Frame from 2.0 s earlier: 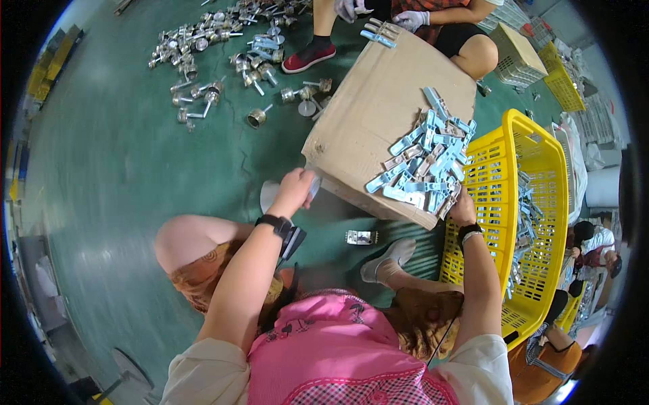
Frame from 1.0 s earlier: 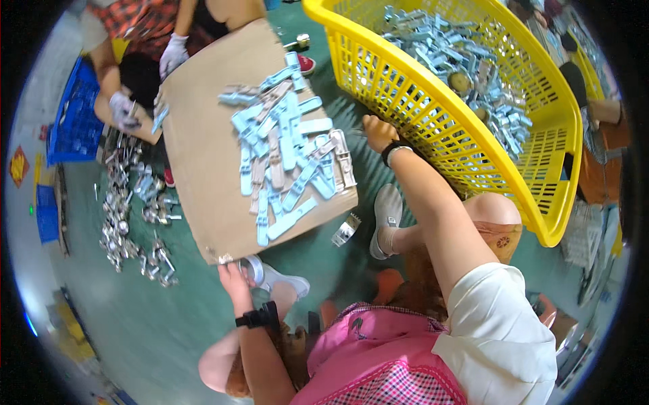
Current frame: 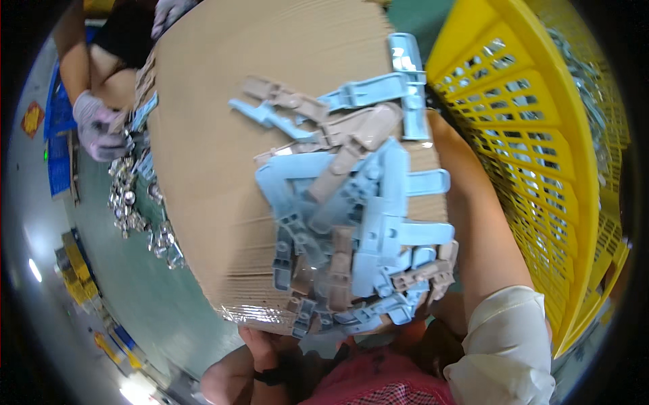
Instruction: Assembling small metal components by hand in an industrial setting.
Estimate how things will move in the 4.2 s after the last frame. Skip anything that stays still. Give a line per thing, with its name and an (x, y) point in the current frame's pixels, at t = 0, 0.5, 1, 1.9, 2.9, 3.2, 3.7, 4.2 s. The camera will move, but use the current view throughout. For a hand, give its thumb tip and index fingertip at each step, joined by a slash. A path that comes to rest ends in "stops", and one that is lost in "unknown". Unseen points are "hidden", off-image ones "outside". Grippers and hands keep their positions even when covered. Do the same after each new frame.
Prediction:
beige plastic clothespin: (424, 86) (460, 94) (378, 87) hidden hidden hidden hidden hidden
left hand: (256, 305)/(267, 300) (264, 297)/(272, 290) (268, 284)/(263, 267) (267, 278)/(260, 261) (267, 287)/(259, 266) (268, 284)/(259, 266) (266, 298)/(267, 284) (261, 292)/(265, 281)
right hand: (401, 76)/(406, 70) (467, 109)/(481, 97) (394, 106)/(386, 72) (401, 373)/(383, 368) (402, 330)/(391, 308) (396, 325)/(385, 301) (392, 331)/(378, 308) (393, 333)/(380, 309)

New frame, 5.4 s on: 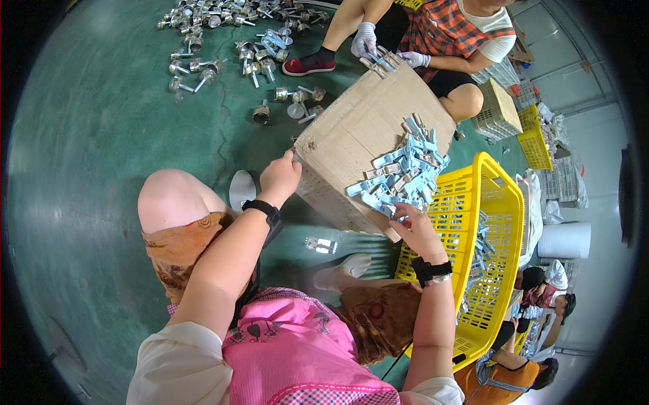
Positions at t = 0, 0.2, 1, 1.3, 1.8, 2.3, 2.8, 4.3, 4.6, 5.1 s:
right hand: (394, 225)/(398, 207) (394, 226)/(397, 208) (340, 281)/(339, 254) (340, 271)/(339, 248) stops

